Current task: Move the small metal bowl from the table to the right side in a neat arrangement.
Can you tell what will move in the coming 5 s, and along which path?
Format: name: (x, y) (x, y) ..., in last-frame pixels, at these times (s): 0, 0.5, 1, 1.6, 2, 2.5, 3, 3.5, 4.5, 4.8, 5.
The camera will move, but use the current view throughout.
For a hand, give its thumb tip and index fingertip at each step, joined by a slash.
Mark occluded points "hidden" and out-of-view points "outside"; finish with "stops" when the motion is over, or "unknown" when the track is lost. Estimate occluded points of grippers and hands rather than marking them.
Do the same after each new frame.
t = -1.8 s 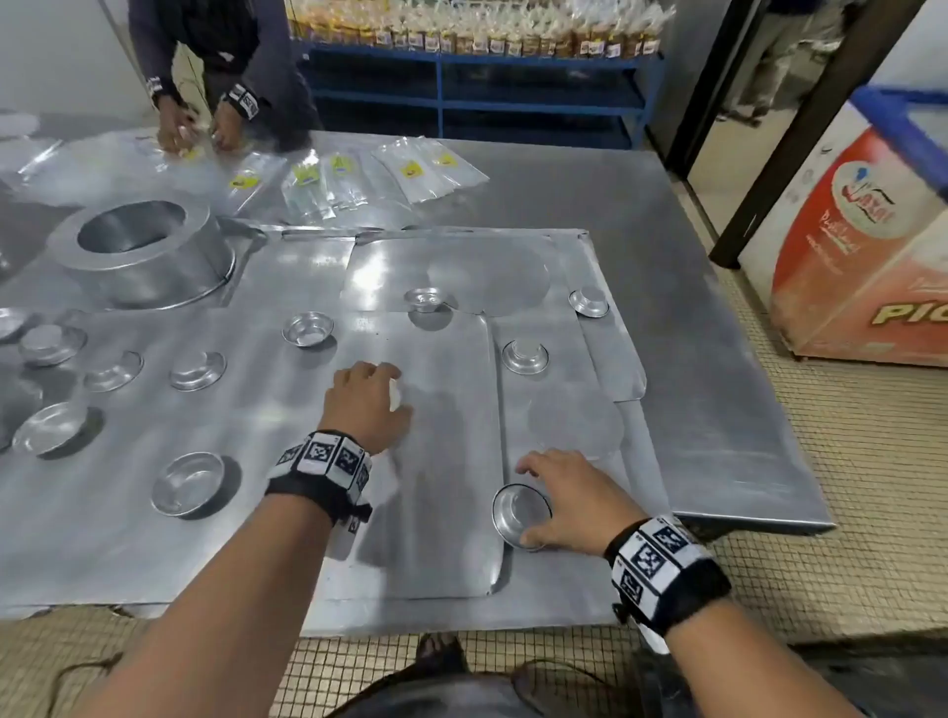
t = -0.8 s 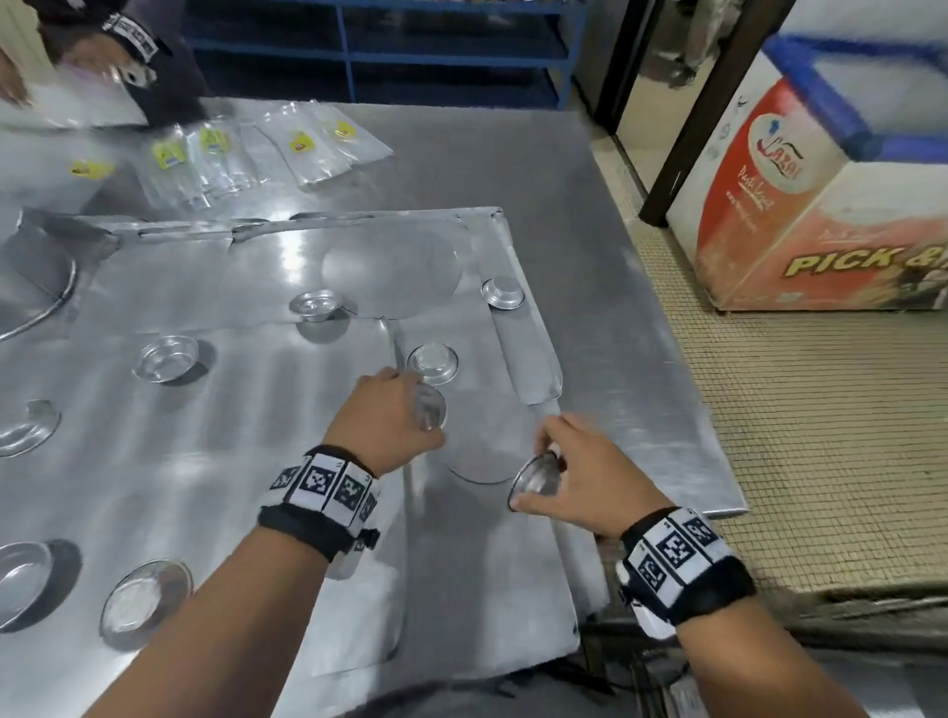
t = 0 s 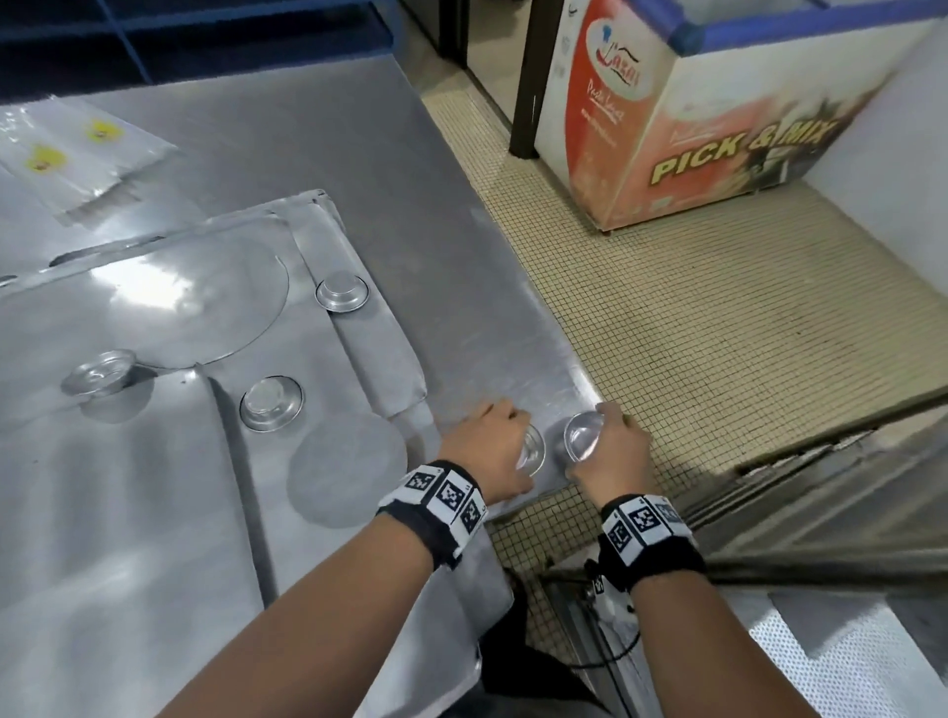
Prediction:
small metal bowl: (529, 450) (557, 461) (553, 461) (544, 456) stops
small metal bowl: (271, 403) (271, 403) (271, 403) (271, 403) (271, 403) (285, 393) (287, 387) (304, 386) (510, 375) (529, 380) (528, 379)
small metal bowl: (342, 292) (342, 292) (342, 292) (342, 292) (342, 292) (334, 292) (341, 297) (373, 324) (562, 363) (561, 375) (560, 374)
left hand: (534, 481)/(527, 421) (553, 486)/(555, 424) (549, 483)/(552, 420) (528, 447)/(524, 420) (338, 402)/(333, 380) (273, 409)/(267, 386) (309, 407)/(271, 375) (325, 389)/(282, 385) (534, 396)/(493, 368) (543, 402)/(517, 370) (538, 405)/(517, 368)
right hand: (567, 473)/(593, 417) (585, 463)/(595, 411) (587, 467)/(600, 409) (570, 440)/(564, 391) (425, 406)/(423, 391) (340, 304)/(337, 275) (339, 316)/(330, 274) (341, 335)/(378, 319) (549, 391)/(573, 344) (552, 399)/(575, 355) (549, 400)/(572, 356)

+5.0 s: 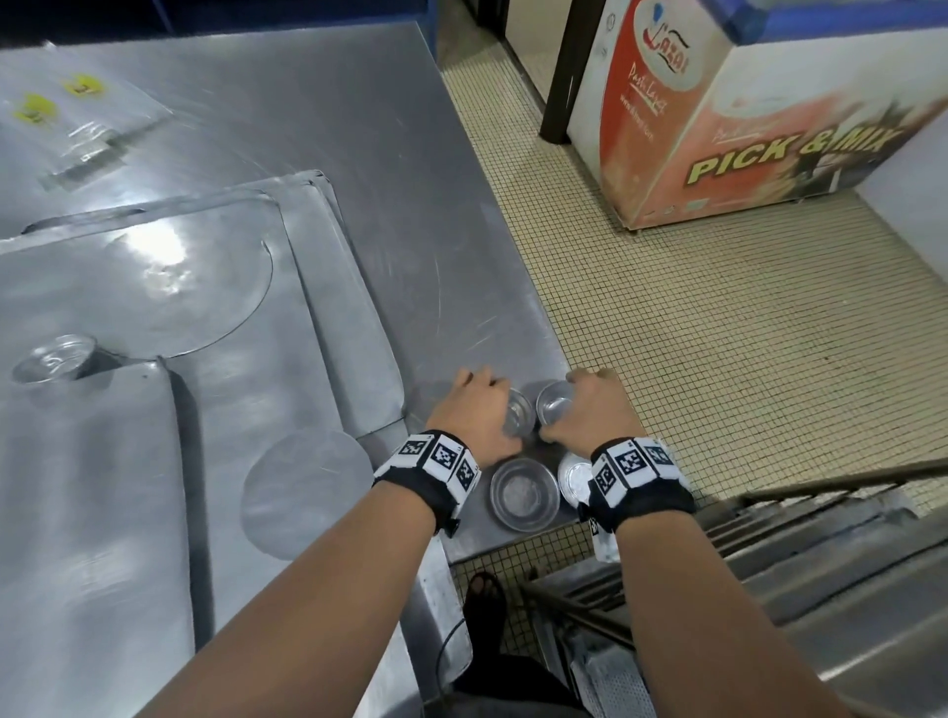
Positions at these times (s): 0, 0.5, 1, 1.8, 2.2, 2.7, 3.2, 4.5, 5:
small metal bowl: outside outside outside outside outside outside (260, 413) (500, 359) (499, 359)
small metal bowl: (55, 358) (55, 358) (55, 358) (41, 361) (59, 352) (94, 390) (347, 394) (538, 350) (538, 347)
left hand: (524, 442)/(507, 395) (514, 434)/(507, 391) (336, 445)/(324, 438) outside outside outside (289, 445)/(254, 400) (504, 377)/(495, 334) (504, 370)/(490, 326)
right hand: (537, 436)/(570, 387) (547, 430)/(565, 379) (392, 433)/(391, 408) (2, 401)/(34, 354) (2, 395)/(39, 331) (43, 442)/(76, 375) (323, 444)/(335, 373) (537, 370)/(543, 331) (529, 369)/(543, 323)

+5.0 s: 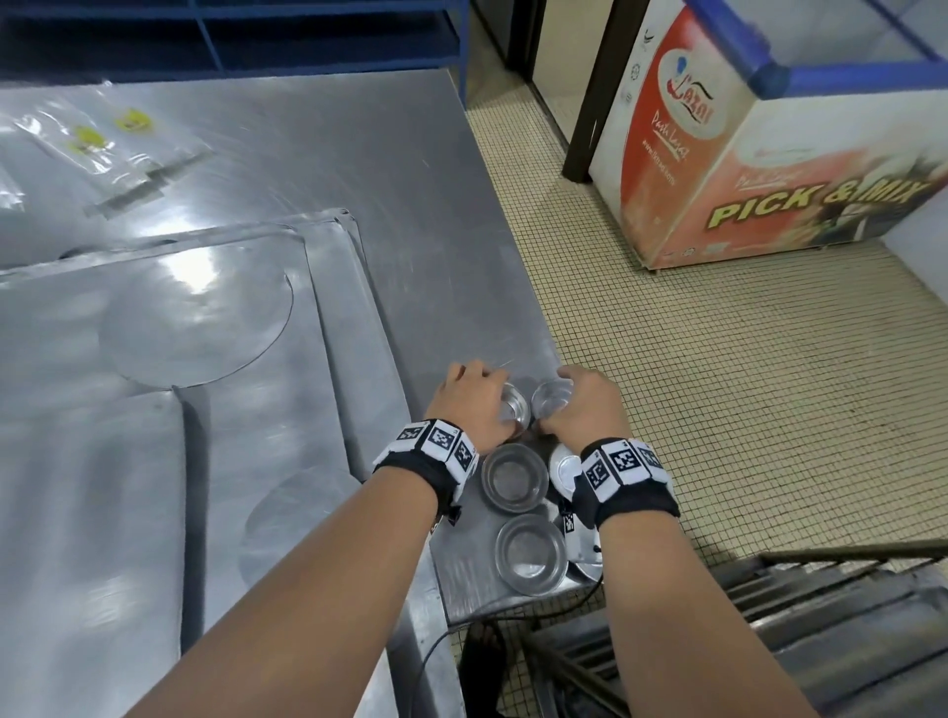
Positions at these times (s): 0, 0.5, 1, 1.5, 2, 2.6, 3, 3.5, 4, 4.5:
small metal bowl: outside outside outside outside outside outside outside (250, 471) (446, 360) (503, 352)
small metal bowl: outside outside outside outside outside outside outside (306, 494) (505, 341) (534, 342)
left hand: (516, 420)/(505, 373) (332, 468)/(314, 448) outside outside outside outside (14, 685)/outside (268, 518)/(238, 432) (465, 391)/(439, 364) (505, 371)/(494, 344)
right hand: (542, 420)/(559, 374) (362, 476)/(361, 443) outside outside outside outside outside/(59, 653) (322, 522)/(357, 484) (495, 380)/(513, 321) (526, 378)/(545, 334)

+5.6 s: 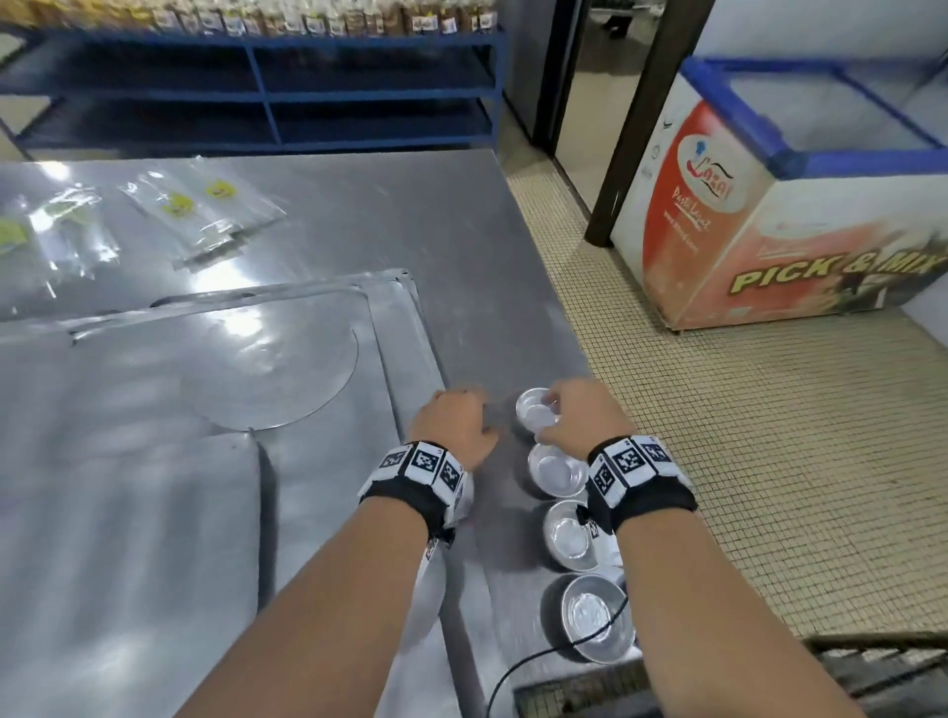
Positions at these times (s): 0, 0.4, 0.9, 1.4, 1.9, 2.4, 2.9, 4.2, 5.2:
small metal bowl: outside outside outside outside outside outside outside (503, 371) (541, 362)
small metal bowl: outside outside outside outside outside outside outside (562, 364) (571, 360)
left hand: (492, 428)/(484, 413) (249, 544)/(241, 511) outside outside outside outside outside (522, 396)/(492, 359) (541, 376)/(528, 354)
right hand: (543, 432)/(546, 411) (318, 552)/(323, 495) outside outside outside outside outside (534, 392)/(564, 351) (559, 384)/(574, 344)

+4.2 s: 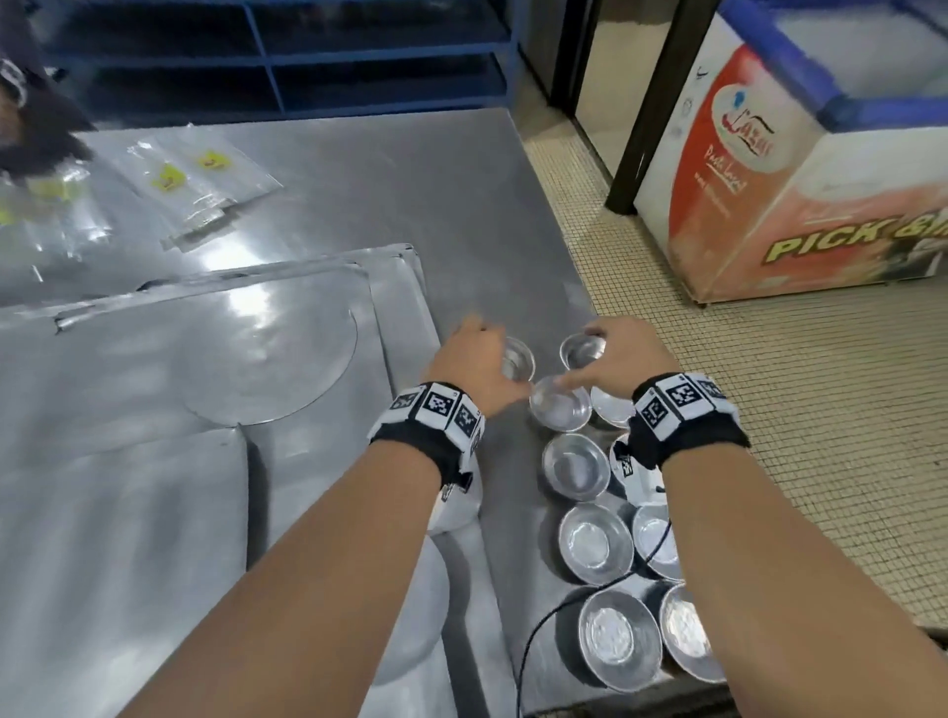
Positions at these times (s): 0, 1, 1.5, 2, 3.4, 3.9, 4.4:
small metal bowl: (514, 360) (558, 346) (543, 351) stops
left hand: (536, 389)/(501, 346) (558, 363)/(543, 338) (422, 431)/(411, 404) outside outside outside outside
right hand: (550, 384)/(584, 335) (578, 372)/(595, 325) (451, 436)/(467, 397) outside outside outside outside

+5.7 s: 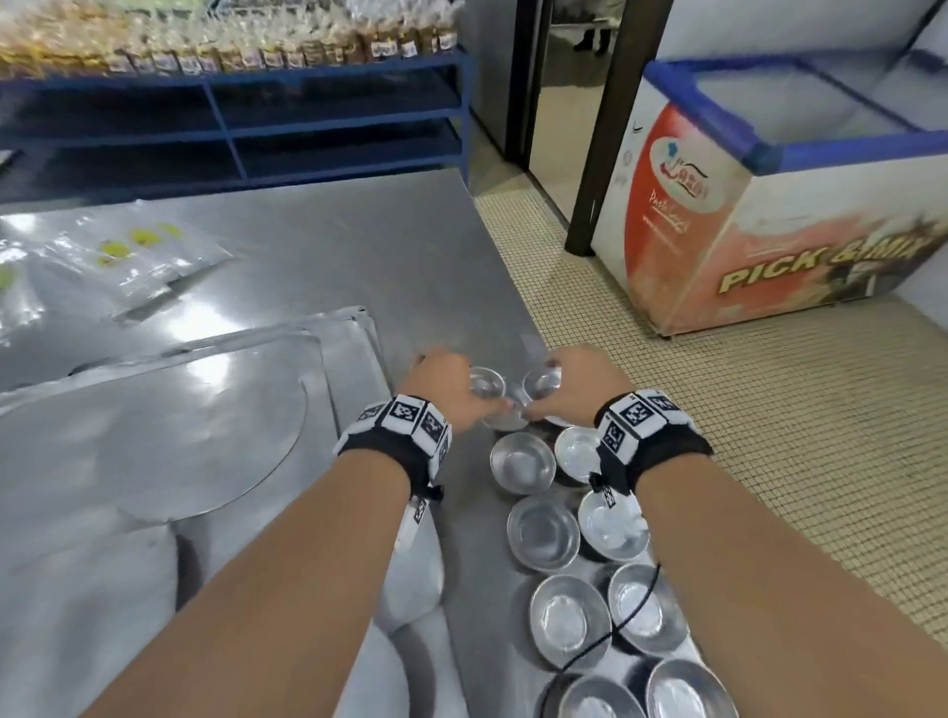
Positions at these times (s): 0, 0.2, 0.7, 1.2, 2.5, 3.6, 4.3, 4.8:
small metal bowl: (484, 385) (494, 355) (503, 351) hidden outside hidden hidden hidden
small metal bowl: (542, 383) (543, 349) (529, 350) hidden outside hidden hidden hidden
left hand: (515, 402)/(462, 403) (517, 374)/(472, 377) (522, 365)/(487, 367) (483, 363)/(465, 343) outside unknown
right hand: (522, 417)/(549, 377) (522, 381)/(549, 355) (525, 373)/(539, 357) (526, 353)/(537, 335) outside outside outside outside

